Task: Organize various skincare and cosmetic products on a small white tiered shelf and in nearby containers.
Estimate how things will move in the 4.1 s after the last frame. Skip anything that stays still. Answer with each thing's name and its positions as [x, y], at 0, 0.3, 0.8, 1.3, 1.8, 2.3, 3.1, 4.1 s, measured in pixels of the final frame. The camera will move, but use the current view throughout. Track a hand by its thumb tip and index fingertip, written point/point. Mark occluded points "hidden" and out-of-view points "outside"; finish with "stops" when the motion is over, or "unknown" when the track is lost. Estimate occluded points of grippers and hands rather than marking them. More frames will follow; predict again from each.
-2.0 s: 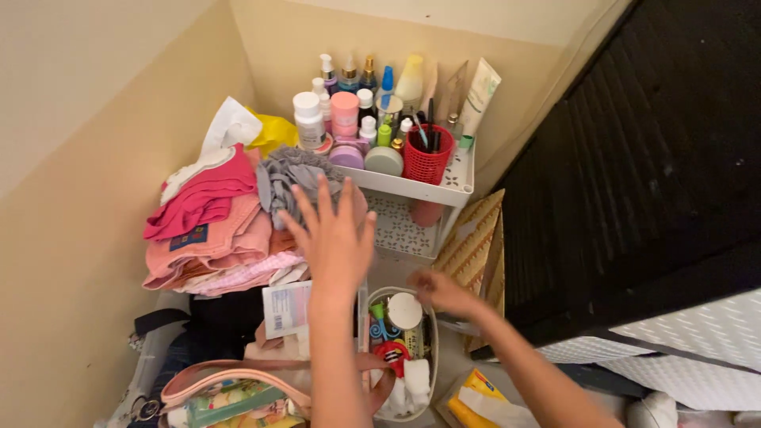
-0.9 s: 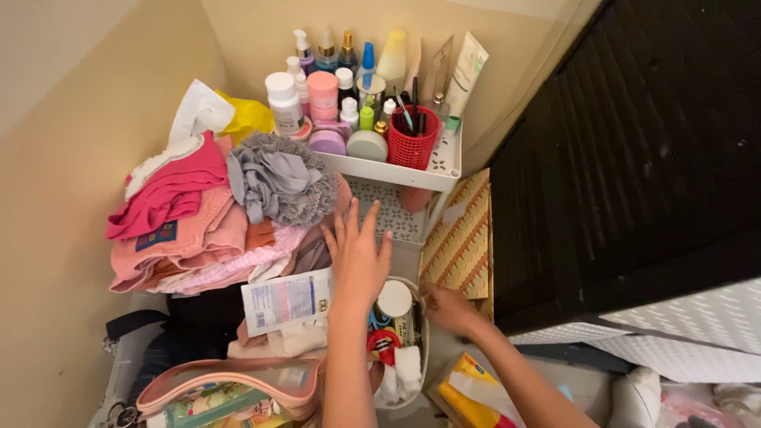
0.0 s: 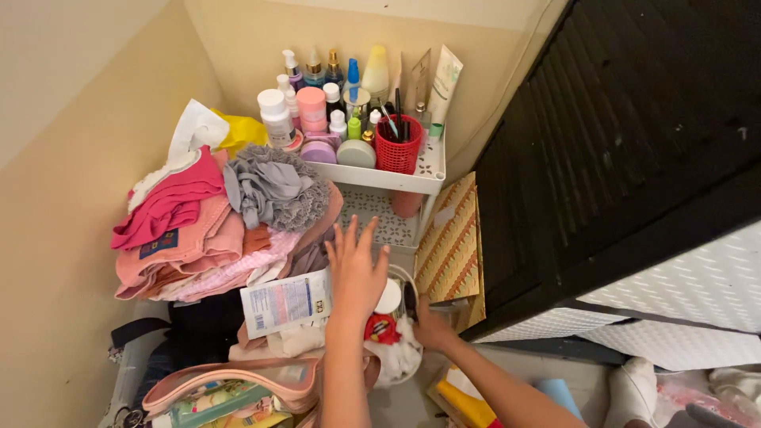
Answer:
oval gray basket of toiletries: [390, 326] [393, 306] [388, 290] stops
yellow and red tissue pack: [467, 404] [467, 404] [467, 404] [467, 404] [488, 398] [472, 373] stops
crinkled silver foil packet: hidden hidden hidden outside outside outside outside [409, 404]
left hand: [386, 249]/[374, 219] [384, 250]/[372, 220] [411, 250]/[399, 214] [451, 319]/[450, 292] [456, 405]/[453, 364] outside outside/[446, 389] [394, 410]/[394, 380]
right hand: [414, 326]/[423, 297] [418, 306]/[427, 279] [441, 286]/[439, 268] [458, 359]/[449, 332] outside/[470, 356] [456, 393]/[442, 346] [461, 391]/[456, 345] outside

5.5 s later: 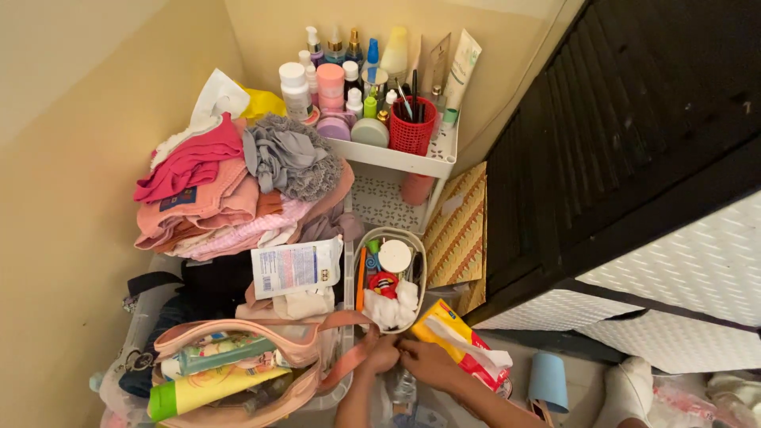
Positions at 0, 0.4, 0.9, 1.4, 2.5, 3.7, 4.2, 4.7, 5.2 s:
brown dropper bottle with white cap: hidden hidden [425, 270] [391, 161] [387, 97] [403, 120] stops
red mesh cup of makeup pencils: [411, 126] [411, 126] [411, 126] [409, 122] [420, 132] [446, 120] [439, 123] stops
small orange and green box: outside outside outside outside outside outside outside outside [400, 394]
crumpled white tissue: outside outside outside outside outside outside outside [350, 398] [334, 424]
crinkled silver foil packet: [402, 388] [434, 356] hidden hidden hidden hidden [445, 420] stops
left hand: [397, 346]/[405, 336] [421, 347]/[420, 326] [432, 276]/[422, 258] [405, 166]/[392, 153] [396, 115]/[393, 101] [394, 187]/[380, 152] [392, 284]/[387, 277] [390, 415]/[385, 385] [381, 396]/[362, 392]
right hand: [400, 356]/[397, 347] [406, 337]/[408, 327] [428, 270]/[428, 267] [414, 125]/[423, 103] [435, 134]/[443, 123] [434, 139]/[441, 113] [400, 275]/[385, 263] outside/[407, 395] [409, 397]/[388, 371]

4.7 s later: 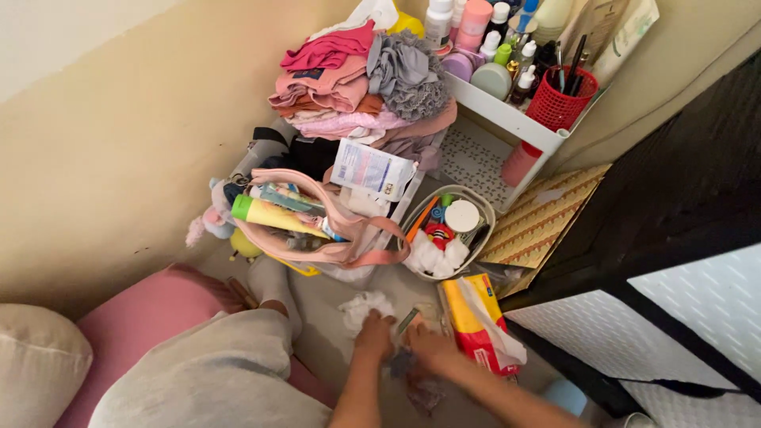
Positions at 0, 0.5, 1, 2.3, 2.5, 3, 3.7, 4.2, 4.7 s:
small orange and green box: [410, 321] [406, 334] hidden [402, 294] [413, 287] [440, 219] [458, 172] [454, 175] [464, 159]
light blue sachet: [401, 363] [401, 363] hidden hidden hidden [455, 260] [480, 206] [469, 257] [469, 257]
crumpled white tissue: [364, 311] [345, 316] stops
left hand: [389, 345]/[397, 322] [389, 328]/[377, 317] [402, 339]/[403, 344] [397, 290]/[392, 286] [411, 278]/[404, 274] [448, 224]/[446, 226] [461, 181]/[466, 177] [457, 175]/[461, 177] [460, 170]/[452, 161]
right hand: [413, 374]/[411, 339] [412, 343]/[405, 313] [411, 348]/[402, 316] [423, 336]/[421, 305] [427, 326]/[425, 296] [454, 241]/[452, 240] [490, 172]/[499, 170] [486, 179]/[486, 175] [484, 153]/[482, 156]

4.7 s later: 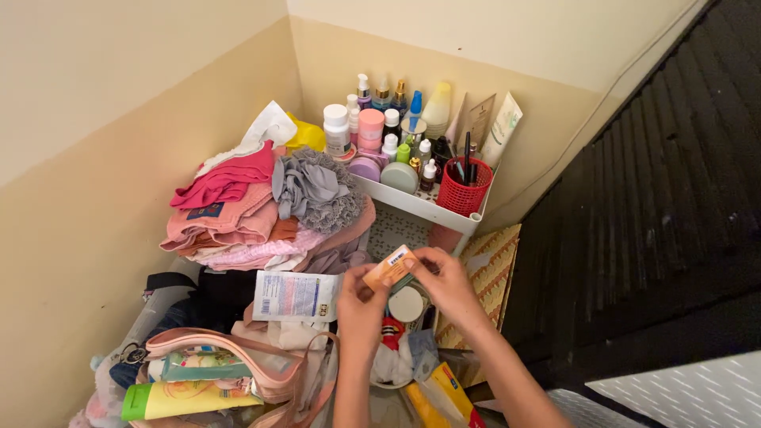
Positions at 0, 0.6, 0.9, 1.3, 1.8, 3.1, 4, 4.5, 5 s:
yellow and red tissue pack: [442, 401] [442, 401] [442, 401] [442, 401] [442, 401] [438, 417] [422, 384] [409, 399] outside
small orange and green box: [390, 269] [404, 258] [414, 254] [408, 273] [405, 281] stops
light blue sachet: [422, 353] [422, 353] [422, 353] [422, 353] [422, 353] [422, 353] hidden hidden [421, 334]
left hand: [389, 280]/[379, 270] [374, 279]/[376, 268] [374, 281]/[371, 268] [382, 285]/[378, 270] [381, 284]/[380, 270] [399, 333]/[396, 326] [373, 337]/[403, 331] [384, 346]/[395, 345] [398, 408]/outside
right hand: [408, 261]/[407, 260] [421, 247]/[420, 243] [426, 245]/[426, 241] [414, 268]/[414, 261] [414, 307]/[412, 294] outside/[419, 352] [403, 377]/[417, 308] [421, 330]/[439, 334] [433, 334]/[417, 322]

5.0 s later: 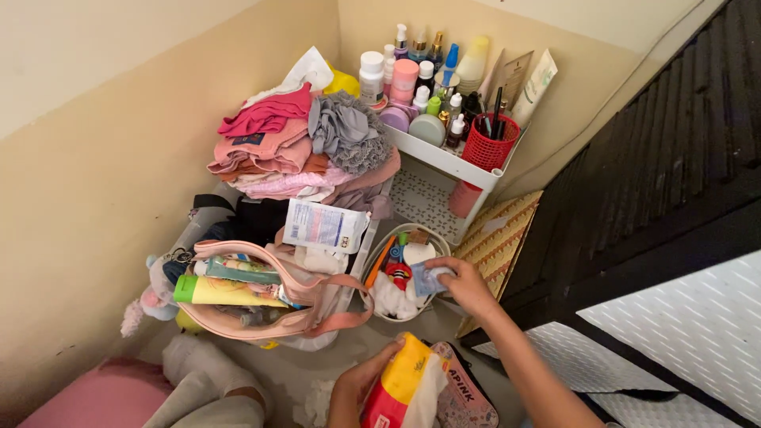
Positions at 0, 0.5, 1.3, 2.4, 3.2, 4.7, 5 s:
oval gray basket of toiletries: [405, 272] [405, 272] [408, 261] [410, 252] [404, 256] [421, 262] [421, 262]
yellow and red tissue pack: [404, 386] [391, 377] [397, 373] stops
light blue sachet: [429, 278] [432, 278] [421, 330] [415, 324] [415, 333] stops
silver pill strip: hidden hidden hidden hidden [417, 317] [417, 250] [417, 250]
left hand: [402, 343]/[421, 365] [384, 322]/[381, 322] [382, 308]/[384, 315] [380, 298]/[375, 308] [379, 300]/[374, 304] [417, 328]/[408, 321] [431, 333]/[416, 315]
right hand: [441, 279]/[427, 268] [443, 286]/[434, 269] [428, 307]/[439, 309] [423, 341]/[423, 320] [415, 327]/[417, 311] [444, 351]/[434, 336] [430, 351]/[432, 339]

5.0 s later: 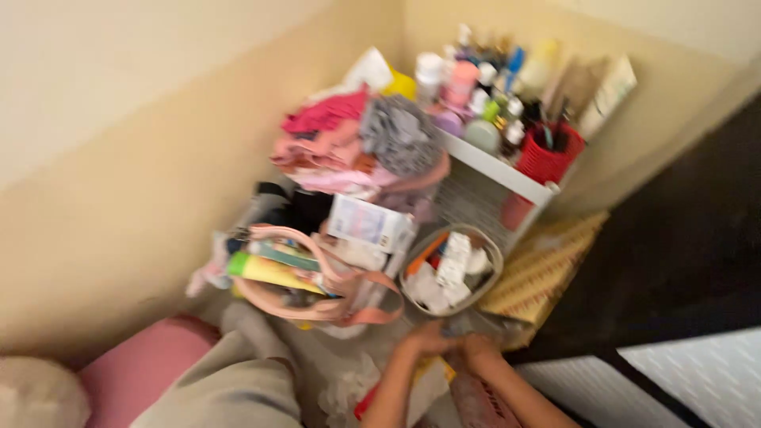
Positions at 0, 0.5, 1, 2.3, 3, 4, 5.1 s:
pink patterned APINK pouch: [482, 398] [480, 365] [455, 335] [449, 210] [418, 173] [426, 180] [458, 188]
left hand: [463, 343]/[450, 322] [462, 331]/[446, 306] [443, 260]/[438, 246] [446, 189]/[441, 168] [388, 150]/[385, 133] [388, 169]/[370, 138] [445, 343]/[452, 328]
right hand: [460, 361]/[464, 349] [475, 313]/[463, 298] [483, 255]/[476, 239] [546, 202]/[530, 153] [436, 151]/[427, 120] [441, 166]/[434, 157] [466, 163]/[461, 155]

